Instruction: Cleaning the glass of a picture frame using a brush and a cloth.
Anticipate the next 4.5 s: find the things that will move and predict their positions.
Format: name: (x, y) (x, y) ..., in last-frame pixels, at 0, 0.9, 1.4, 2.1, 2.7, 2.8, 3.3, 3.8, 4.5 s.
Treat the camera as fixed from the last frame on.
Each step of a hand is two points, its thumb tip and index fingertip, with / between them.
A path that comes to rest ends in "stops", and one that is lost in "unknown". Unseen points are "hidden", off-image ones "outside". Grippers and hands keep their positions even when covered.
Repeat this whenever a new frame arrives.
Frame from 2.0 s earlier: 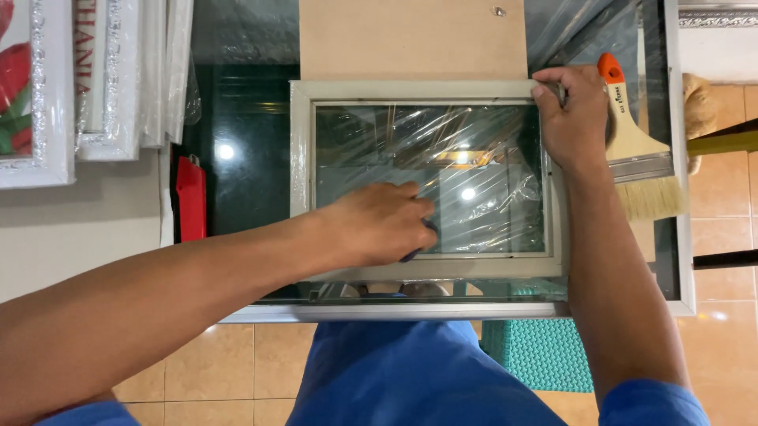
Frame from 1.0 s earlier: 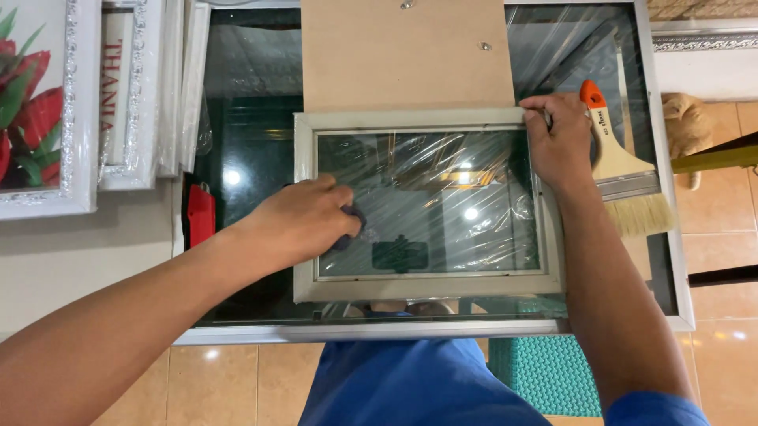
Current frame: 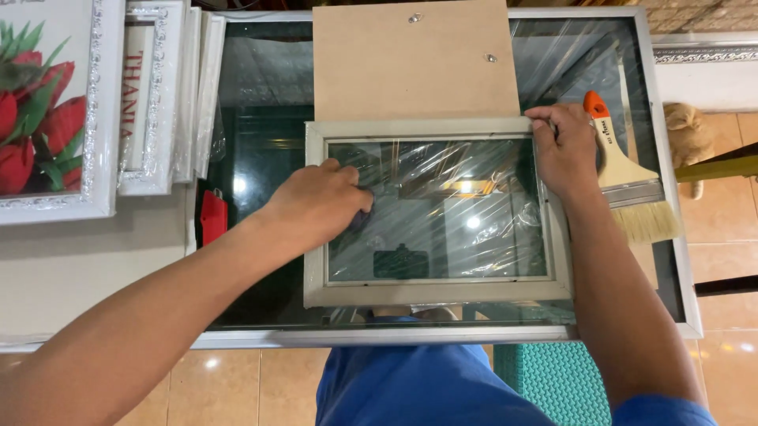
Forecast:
dark blue cloth: (360, 213) (367, 209) (470, 209) (543, 229) (393, 232) (432, 206) (478, 212) (362, 203) (431, 171)
left hand: (350, 197)/(355, 210) (374, 180)/(354, 166) (481, 159)/(469, 148) (528, 239)/(538, 227) (394, 218)/(375, 207) (432, 212)/(421, 198) (499, 178)/(476, 165) (363, 178)/(336, 164) (303, 113)/(300, 111)
right hand: (540, 125)/(527, 115) (537, 125)/(525, 113) (551, 114)/(524, 110) (551, 112)/(524, 110) (539, 116)/(524, 113) (539, 116)/(524, 113) (537, 119)/(524, 113) (533, 123)/(524, 114) (427, 183)/(428, 156)

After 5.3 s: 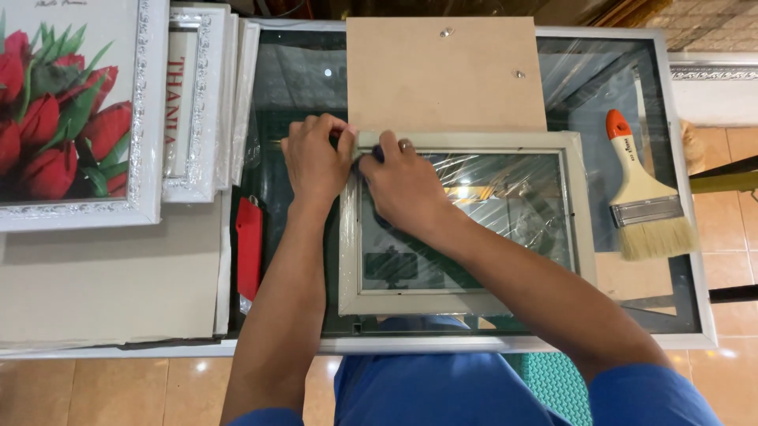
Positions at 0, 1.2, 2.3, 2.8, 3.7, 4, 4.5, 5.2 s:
dark blue cloth: (378, 166) (538, 191) (360, 185) (460, 177) (526, 245) (361, 244) (517, 252) (539, 202)
right hand: (376, 175)/(375, 168) (537, 189)/(549, 176) (356, 197)/(369, 167) (460, 192)/(472, 167) (531, 275)/(518, 261) (355, 282)/(361, 259) (505, 274)/(509, 226) (529, 210)/(554, 184)

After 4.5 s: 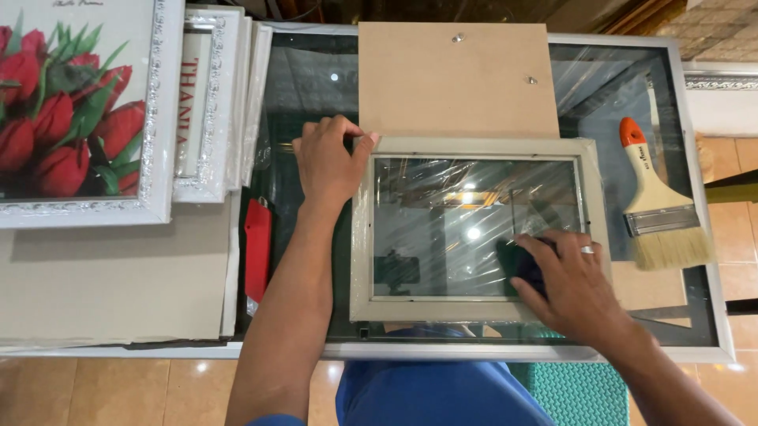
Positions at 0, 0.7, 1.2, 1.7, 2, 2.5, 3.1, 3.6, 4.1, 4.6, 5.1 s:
dark blue cloth: (528, 260) (551, 210) (445, 173) (568, 230) (543, 270) (477, 233) (404, 197) (436, 173) (383, 227) (374, 154) (562, 163)
right hand: (516, 283)/(521, 234) (540, 218)/(567, 192) (449, 185)/(455, 157) (559, 228)/(562, 213) (547, 296)/(536, 279) (474, 246)/(480, 223) (401, 214)/(413, 184) (434, 192)/(443, 165) (384, 242)/(383, 228) (376, 166)/(375, 144) (561, 164)/(567, 153)

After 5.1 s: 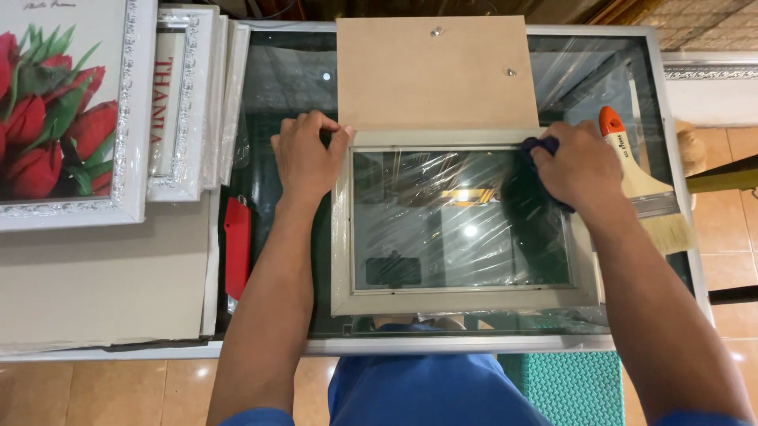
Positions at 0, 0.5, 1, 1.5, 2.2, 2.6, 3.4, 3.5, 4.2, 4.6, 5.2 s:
dark blue cloth: (540, 154) (558, 260) (368, 238) (495, 230) (521, 211) (409, 206) (491, 230) (492, 235) (490, 213) (455, 185) (533, 164)
right hand: (538, 155)/(545, 144) (560, 280)/(551, 267) (389, 253)/(364, 255) (497, 249)/(484, 246) (524, 230)/(509, 217) (408, 228)/(407, 178) (483, 250)/(492, 209) (481, 260)/(489, 209) (478, 237)/(495, 196) (447, 199)/(460, 172) (527, 174)/(544, 153)

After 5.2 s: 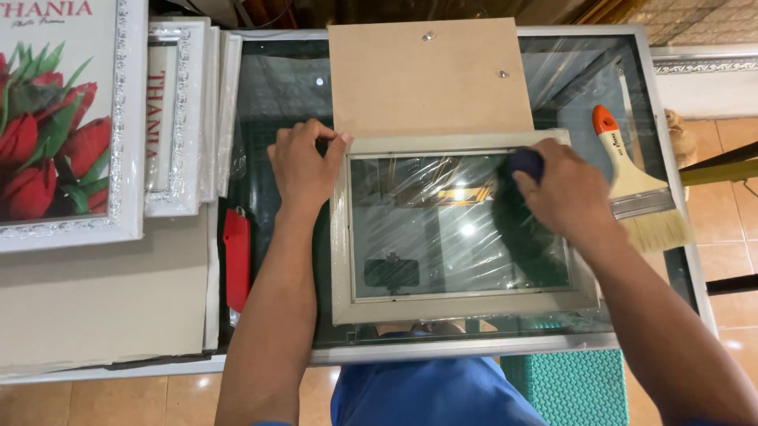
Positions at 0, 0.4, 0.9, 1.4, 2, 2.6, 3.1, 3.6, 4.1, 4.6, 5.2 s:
dark blue cloth: (526, 167) (367, 173) (365, 290) (439, 173) (524, 245) (491, 257) (374, 244) (544, 236) (423, 215) (368, 201) (460, 187)
right hand: (520, 177)/(537, 155) (372, 191)/(372, 158) (376, 309)/(369, 282) (444, 177)/(445, 155) (536, 264)/(522, 238) (502, 278)/(488, 250) (387, 263)/(373, 230) (546, 255)/(542, 222) (426, 239)/(419, 207) (375, 215)/(375, 186) (462, 205)/(471, 174)

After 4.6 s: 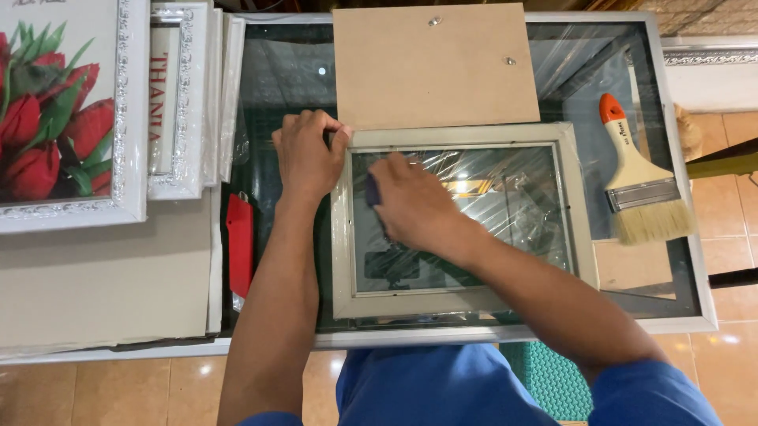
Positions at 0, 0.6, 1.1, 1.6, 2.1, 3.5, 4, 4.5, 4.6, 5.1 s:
dark blue cloth: (373, 192) (466, 180) (356, 221) (361, 214) (375, 167) (502, 246) (360, 224) (486, 214) (420, 204) (533, 195)
right hand: (380, 206)/(381, 176) (468, 198)/(478, 167) (373, 236)/(364, 212) (364, 221)/(356, 205) (384, 177)/(378, 154) (511, 271)/(498, 241) (363, 241)/(359, 210) (486, 236)/(486, 203) (421, 224)/(420, 193) (526, 211)/(534, 183)

